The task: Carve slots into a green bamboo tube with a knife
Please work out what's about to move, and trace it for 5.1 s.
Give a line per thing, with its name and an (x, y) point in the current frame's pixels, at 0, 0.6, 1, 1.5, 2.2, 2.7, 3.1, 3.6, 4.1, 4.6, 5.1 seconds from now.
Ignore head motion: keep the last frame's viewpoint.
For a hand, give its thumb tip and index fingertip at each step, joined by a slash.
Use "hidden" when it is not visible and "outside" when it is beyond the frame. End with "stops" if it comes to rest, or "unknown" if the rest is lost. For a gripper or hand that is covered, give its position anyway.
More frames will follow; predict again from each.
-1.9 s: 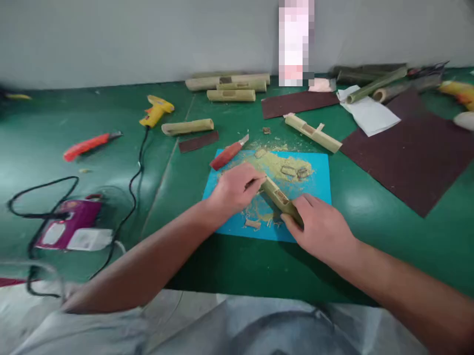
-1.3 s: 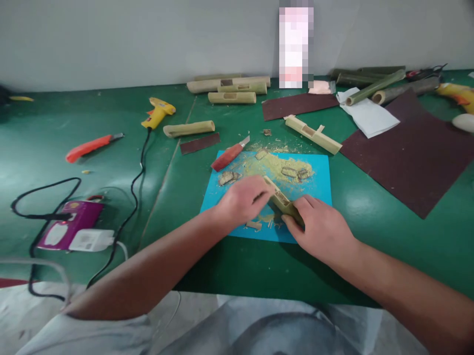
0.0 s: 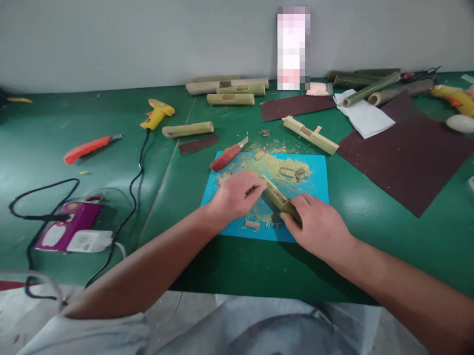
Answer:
small folded piece of sandpaper: (253, 190) (250, 184) (257, 190) (253, 189) (253, 187) (250, 181) (259, 202) (261, 203) (263, 202) (258, 200) (255, 193)
left hand: (266, 189)/(265, 195) (261, 181)/(264, 183) (269, 189)/(269, 194) (270, 190)/(266, 198) (269, 189)/(269, 194) (265, 184)/(264, 190) (269, 190)/(268, 196) (273, 196)/(271, 201) (275, 198)/(273, 201) (271, 193)/(269, 199) (270, 191)/(267, 199)

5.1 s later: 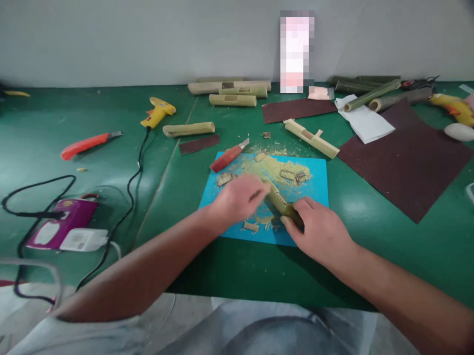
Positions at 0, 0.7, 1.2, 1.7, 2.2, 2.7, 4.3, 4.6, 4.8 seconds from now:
small folded piece of sandpaper: (256, 194) (265, 208) (264, 205) (263, 206) hidden hidden hidden hidden hidden
left hand: (270, 193)/(267, 200) (275, 197)/(270, 206) (273, 195)/(268, 202) (275, 196)/(271, 201) (277, 202)/(268, 211) (276, 199)/(268, 208) (276, 200)/(269, 208) (275, 205)/(269, 212) (275, 207)/(273, 210)

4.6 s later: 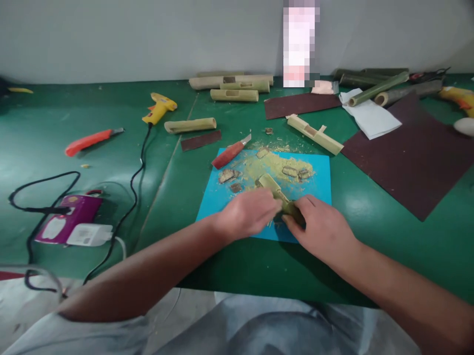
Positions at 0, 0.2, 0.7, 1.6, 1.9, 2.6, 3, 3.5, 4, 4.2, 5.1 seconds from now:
small folded piece of sandpaper: hidden hidden (264, 208) (256, 189) (256, 188) (258, 189) (264, 203) (261, 196) (261, 195) (262, 197) (262, 189)
left hand: (277, 201)/(271, 208) (277, 203)/(275, 206) (279, 206)/(279, 207) (267, 189)/(271, 186) (267, 185)/(271, 184) (271, 187)/(270, 191) (272, 188)/(272, 192) (271, 186)/(273, 188) (274, 187)/(274, 191) (274, 188)/(275, 191) (278, 192)/(278, 195)

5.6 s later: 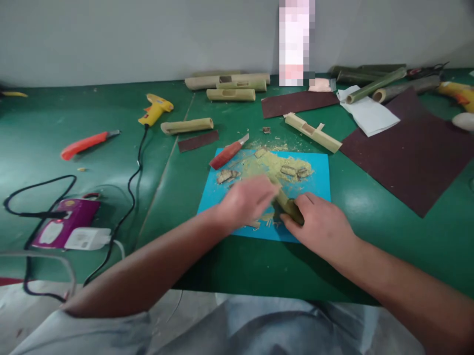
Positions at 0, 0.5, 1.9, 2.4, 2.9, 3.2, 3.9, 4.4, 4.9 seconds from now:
small folded piece of sandpaper: (264, 198) hidden (252, 177) (253, 179) (250, 177) (249, 177) (249, 176) (249, 180) (256, 185)

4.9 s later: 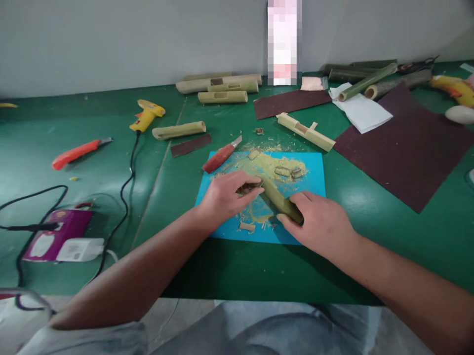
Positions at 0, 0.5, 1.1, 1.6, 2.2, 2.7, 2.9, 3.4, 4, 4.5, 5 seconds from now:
small folded piece of sandpaper: (250, 187) (249, 184) (251, 185) (252, 189) (257, 196) (259, 197) (254, 190) (253, 188) (256, 193) stops
left hand: (261, 189)/(261, 183) (258, 181)/(264, 180) (260, 181)/(266, 180) (268, 193)/(269, 198) (269, 192)/(271, 191) (268, 192)/(272, 191) (267, 189)/(268, 192) (266, 188)/(264, 194) (273, 198)/(269, 205) stops
right hand: (283, 214)/(295, 210) (288, 206)/(293, 209) (290, 213)/(294, 214) (287, 214)/(292, 216) (287, 214)/(292, 215) (287, 214)/(293, 216) stops

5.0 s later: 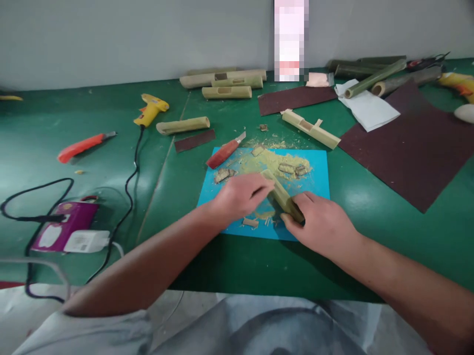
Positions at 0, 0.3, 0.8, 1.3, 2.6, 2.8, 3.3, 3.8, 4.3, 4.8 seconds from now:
small folded piece of sandpaper: (258, 190) (256, 189) (264, 201) (256, 187) (264, 194) (264, 194) (263, 189) (259, 186) (256, 182) (252, 182)
left hand: (276, 196)/(273, 202) (273, 193)/(272, 196) (278, 201)/(277, 202) (270, 186)/(273, 185) (276, 195)/(280, 188) (276, 193)/(280, 188) (275, 191)/(279, 187) (281, 198)/(281, 200) (274, 189)/(276, 192) (272, 190)/(274, 192)

